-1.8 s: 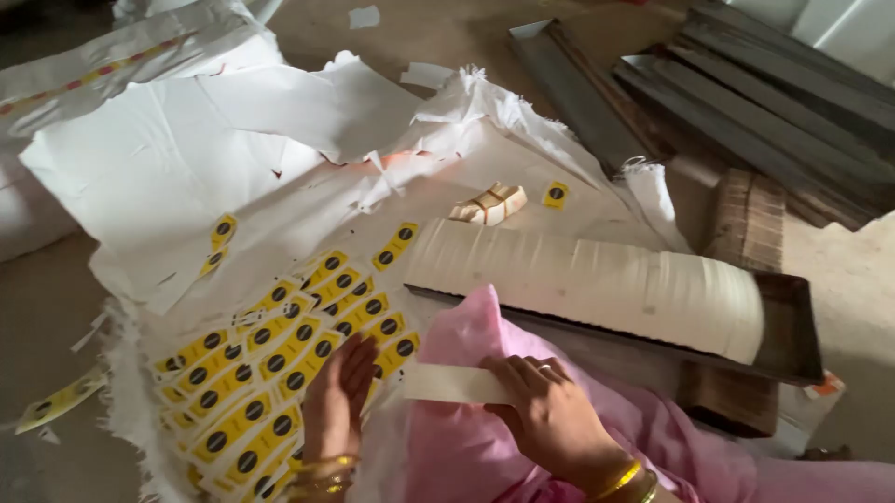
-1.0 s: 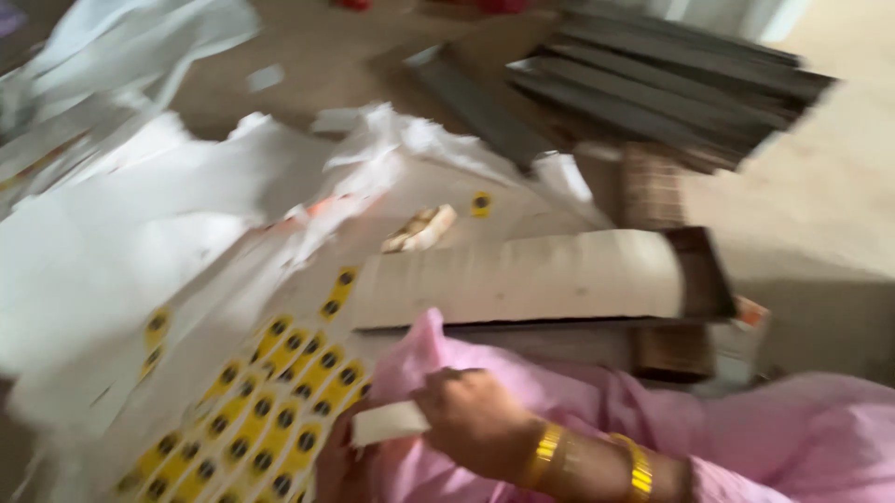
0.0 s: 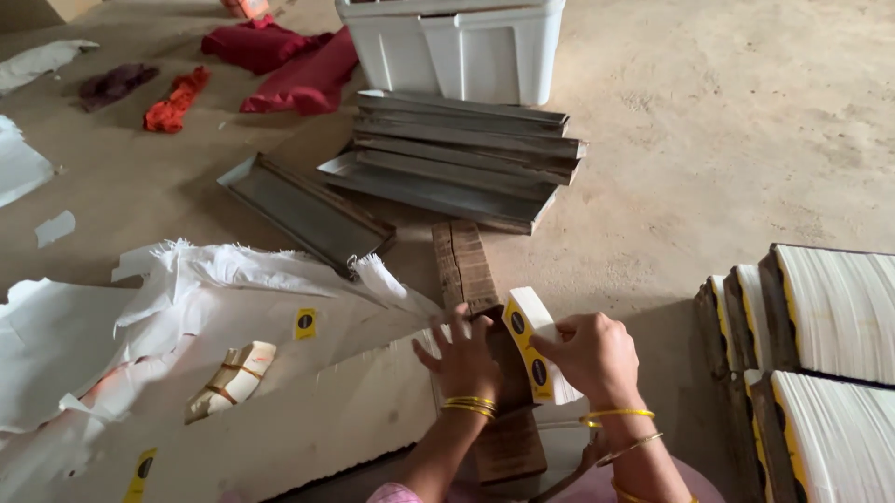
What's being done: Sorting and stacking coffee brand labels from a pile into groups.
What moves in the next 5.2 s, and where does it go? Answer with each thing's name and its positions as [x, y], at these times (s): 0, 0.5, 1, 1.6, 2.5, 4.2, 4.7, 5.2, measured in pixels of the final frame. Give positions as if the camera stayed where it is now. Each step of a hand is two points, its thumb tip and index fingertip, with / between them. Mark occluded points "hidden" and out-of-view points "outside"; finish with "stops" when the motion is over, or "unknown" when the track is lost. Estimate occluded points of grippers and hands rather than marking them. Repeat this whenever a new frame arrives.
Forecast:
stack of yellow coffee labels: [540, 345] [476, 343] [470, 362] [465, 361] [466, 364] hidden hidden hidden
left hand: [482, 357]/[486, 320] [457, 363]/[419, 317] [485, 388]/[446, 335] [477, 415]/[463, 355] [483, 415]/[456, 356] unknown
right hand: [533, 340]/[559, 334] [477, 348]/[494, 351] [478, 337]/[477, 319] [475, 347]/[463, 322] [473, 356]/[462, 320] [505, 321]/[510, 316] [512, 318]/[515, 310] unknown

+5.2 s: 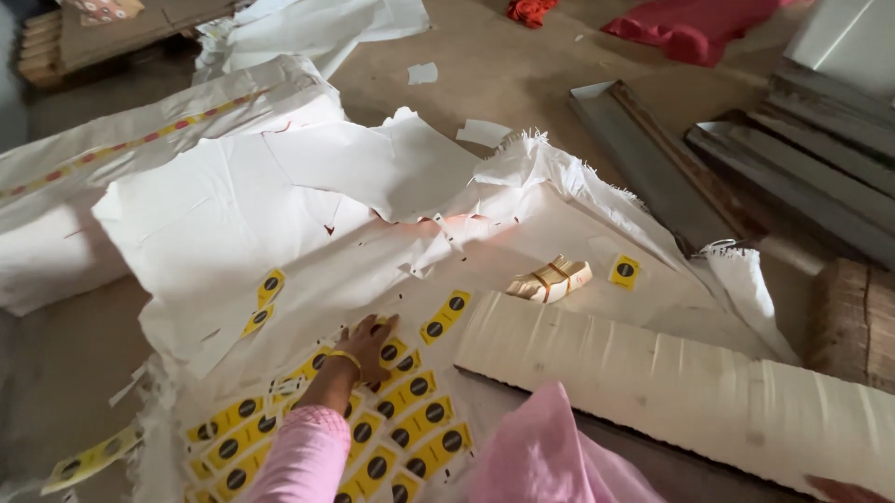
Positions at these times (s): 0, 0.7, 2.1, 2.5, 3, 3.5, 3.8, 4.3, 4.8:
stack of yellow coffee labels: [375, 349] [373, 331] [373, 329] [373, 314] [435, 366] outside outside outside outside
left hand: [385, 375]/[390, 312] [366, 364]/[369, 294] [367, 340]/[362, 308] [366, 301]/[361, 296] [397, 396]/[379, 361] outside outside outside outside

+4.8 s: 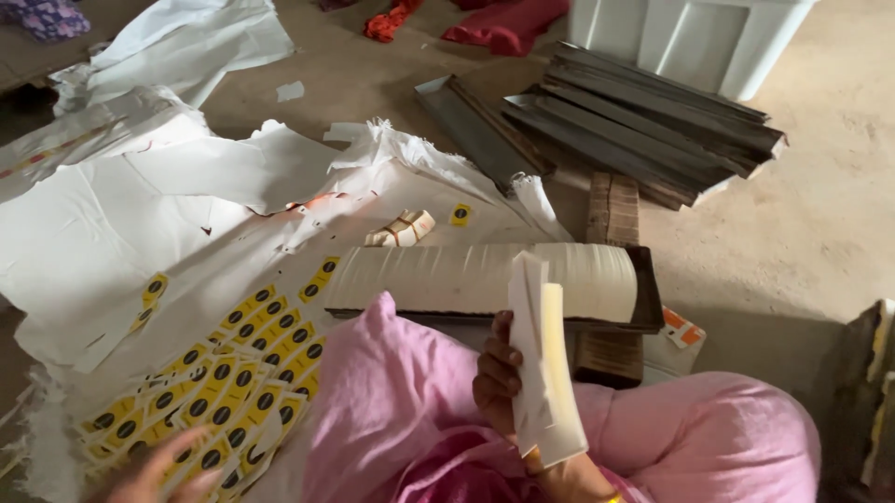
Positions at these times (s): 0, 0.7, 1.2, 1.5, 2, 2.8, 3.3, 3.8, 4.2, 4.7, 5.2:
stack of yellow coffee labels: [543, 361] [416, 388] [429, 373] [433, 370] [472, 378] [470, 375] [468, 366] [450, 375] [432, 366] [366, 372] [375, 346]
white paper strip: hidden hidden hidden hidden hidden hidden [439, 363] [270, 354] hidden hidden hidden
left hand: [210, 471]/[209, 431] [382, 411]/[379, 389] [417, 397]/[410, 360] [447, 386]/[397, 325] [455, 385]/[432, 322] [443, 396]/[470, 353] [475, 380]/[454, 371] [259, 376]/[262, 363] [400, 363]/[363, 325] [362, 371]/[328, 322] [375, 369]/[362, 346]
right hand: [525, 343]/[506, 321] [450, 358]/[425, 359] [467, 355]/[439, 349] [460, 356]/[435, 344] [473, 378]/[448, 370] [483, 364]/[453, 359] [490, 360]/[460, 348] [489, 352]/[469, 343] [460, 347]/[454, 343] [376, 381]/[386, 347] [391, 362]/[400, 335]

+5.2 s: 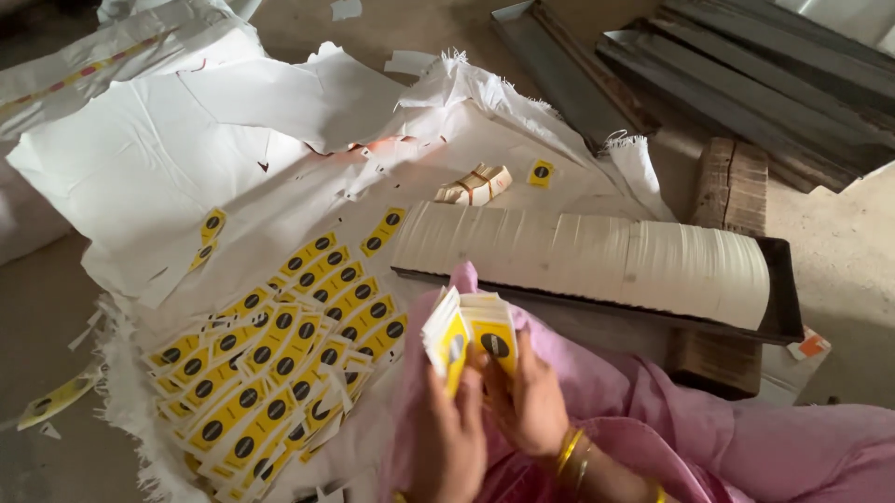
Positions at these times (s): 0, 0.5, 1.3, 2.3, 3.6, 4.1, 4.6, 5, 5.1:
stack of yellow coffee labels: [471, 342] [525, 363] [455, 350] [466, 353] [462, 349] [457, 349] [457, 345] [460, 345] [474, 350]
left hand: [476, 372]/[458, 341] [426, 359]/[437, 364] [436, 383]/[412, 332] [396, 377]/[389, 328] [428, 325]/[438, 303] [432, 359]/[437, 336] [417, 370]/[399, 322] [450, 360]/[396, 302] [493, 363]/[446, 291]
right hand: [489, 361]/[498, 330] [531, 343]/[515, 344] [468, 364]/[464, 341] [465, 362]/[463, 334] [496, 364]/[483, 340] [480, 362]/[471, 332] [468, 357]/[468, 326] [483, 359]/[474, 323] [482, 370]/[479, 326]

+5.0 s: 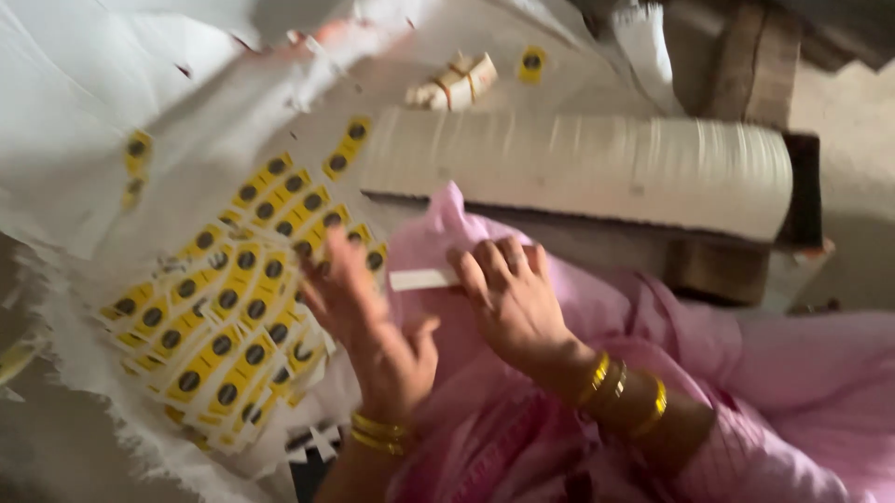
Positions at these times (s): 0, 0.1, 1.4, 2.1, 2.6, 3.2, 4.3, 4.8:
stack of yellow coffee labels: [441, 278] [457, 282] outside [867, 151] [738, 166] [748, 164] hidden hidden
left hand: [431, 306]/[354, 240] [484, 301]/[418, 220] [792, 147]/[837, 72] [773, 175]/[800, 97] [740, 164]/[727, 113] [743, 187]/[759, 128] [468, 186]/[467, 164] [283, 288]/[235, 263]
right hand: [468, 291]/[455, 252] [467, 302]/[460, 254] outside [886, 147]/[883, 147] [745, 161]/[749, 161] [755, 158]/[746, 120] [719, 166]/[713, 135] unknown

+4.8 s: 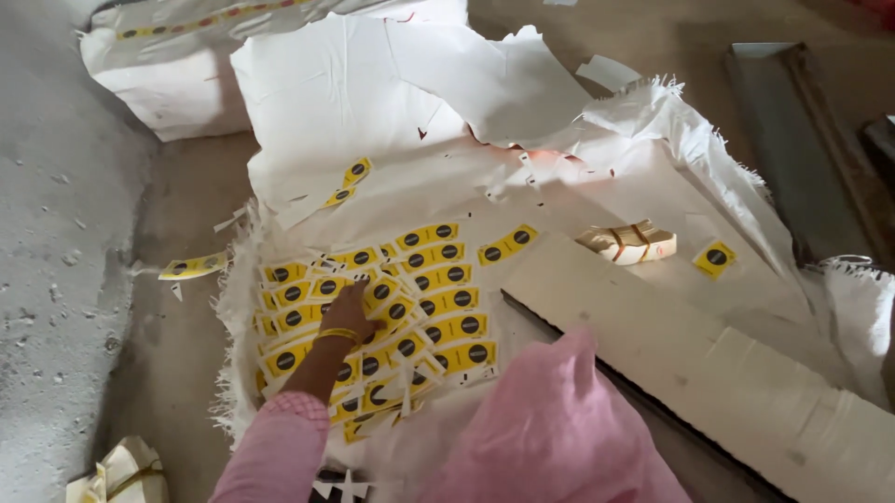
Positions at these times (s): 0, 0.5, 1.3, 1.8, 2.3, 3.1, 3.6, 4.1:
white paper offcuts: [417, 374] [417, 374] [417, 374] [399, 390] [344, 500] stops
bunch of yellow coffee labels: [389, 302] [386, 299] [369, 319] [369, 319] [369, 319] [372, 310] [387, 314] [378, 309]
left hand: [383, 321]/[362, 279] [392, 318]/[374, 276] [387, 441]/[391, 424] [384, 395]/[392, 374] [273, 475]/[298, 442] [388, 351]/[383, 348] [356, 357]/[378, 324] [343, 376]/[370, 329]

